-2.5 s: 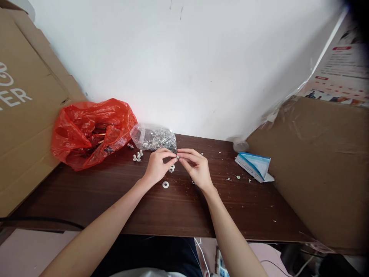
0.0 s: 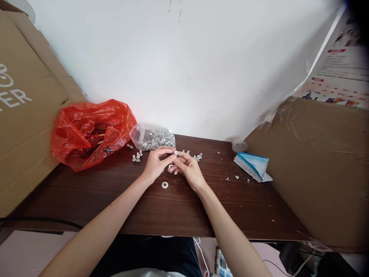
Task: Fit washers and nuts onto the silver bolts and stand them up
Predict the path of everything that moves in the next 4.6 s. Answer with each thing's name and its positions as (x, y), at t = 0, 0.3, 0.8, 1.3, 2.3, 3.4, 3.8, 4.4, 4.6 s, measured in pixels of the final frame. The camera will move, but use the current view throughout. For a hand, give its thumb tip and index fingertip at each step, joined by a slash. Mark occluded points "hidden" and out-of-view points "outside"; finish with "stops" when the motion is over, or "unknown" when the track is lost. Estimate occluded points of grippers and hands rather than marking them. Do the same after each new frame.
left hand: (176, 157)/(177, 153) (176, 157)/(177, 153) (176, 155)/(171, 142) (170, 148)/(166, 140) (174, 149)/(174, 149) (176, 152)/(175, 152) stops
right hand: (173, 159)/(171, 153) (173, 159)/(173, 154) (174, 159)/(172, 156) (174, 158)/(172, 156) (178, 156)/(176, 156) (178, 157)/(182, 155) stops

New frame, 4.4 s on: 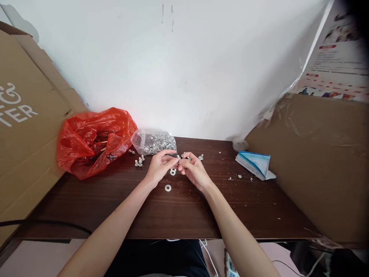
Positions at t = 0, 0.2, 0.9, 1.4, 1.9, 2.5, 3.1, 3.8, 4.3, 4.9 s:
right hand: (179, 161)/(184, 158) (179, 161)/(182, 158) (180, 159)/(178, 157) (181, 158)/(179, 157) (181, 158)/(178, 158) (182, 155)/(179, 158) (179, 159)/(178, 158) (176, 162)/(176, 159) (176, 163)/(178, 156) (174, 165)/(173, 160)

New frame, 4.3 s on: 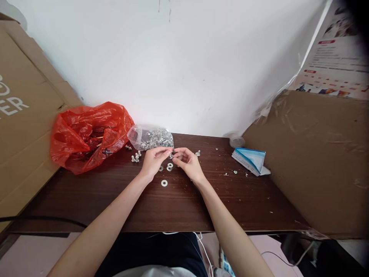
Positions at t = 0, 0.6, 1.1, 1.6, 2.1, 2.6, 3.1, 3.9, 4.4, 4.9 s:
left hand: (173, 151)/(173, 148) (173, 154)/(174, 153) (173, 155)/(176, 154) (174, 153)/(174, 149) (174, 153)/(175, 157) (175, 154)/(174, 155) stops

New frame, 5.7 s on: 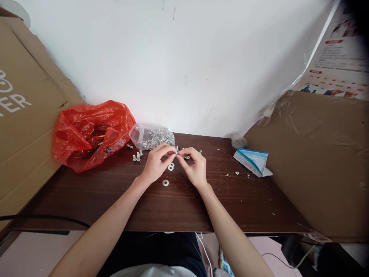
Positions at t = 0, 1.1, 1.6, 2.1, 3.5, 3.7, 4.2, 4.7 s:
left hand: (175, 154)/(178, 154) (173, 154)/(178, 154) (173, 155)/(178, 155) (177, 156)/(178, 155) (180, 159)/(179, 153) (180, 158)/(180, 156) (178, 159)/(179, 157) (177, 157)/(179, 153)
right hand: (179, 156)/(179, 156) (179, 157)/(177, 156) (184, 151)/(183, 150) (182, 155)/(178, 151) (178, 155)/(177, 154) stops

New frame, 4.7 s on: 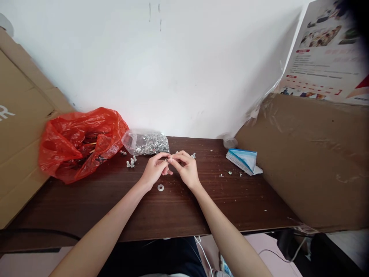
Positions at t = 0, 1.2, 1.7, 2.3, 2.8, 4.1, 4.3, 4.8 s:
silver bolt with washer and nut: (168, 158) (172, 158) (172, 161) (170, 160) (175, 162) stops
right hand: (170, 160)/(168, 159) (173, 161)/(172, 157) (173, 163)/(171, 159) (172, 160)/(171, 160) (177, 155)/(178, 170) stops

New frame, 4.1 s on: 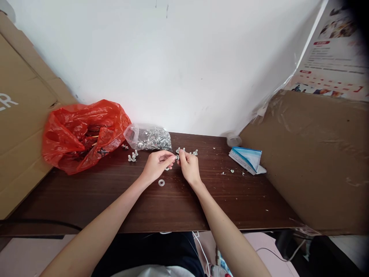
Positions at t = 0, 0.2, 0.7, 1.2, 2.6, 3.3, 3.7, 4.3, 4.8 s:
silver bolt with washer and nut: (177, 157) (176, 160) (177, 157) (177, 160) (177, 158) (173, 154) (174, 155) (167, 151) (163, 150)
left hand: (178, 157)/(176, 159) (178, 159)/(176, 159) (178, 158)/(176, 157) (180, 159)/(176, 159) (178, 161)/(177, 157) (176, 154)/(175, 154) (176, 159)/(177, 153) (168, 154)/(168, 150) (166, 151)/(164, 147)
right hand: (180, 149)/(179, 164) (179, 150)/(179, 165) (179, 150)/(179, 164) (179, 151)/(180, 165) (179, 150)/(180, 164) (175, 152)/(176, 162) (177, 151)/(174, 162) (194, 144)/(190, 152) (179, 155)/(175, 156)

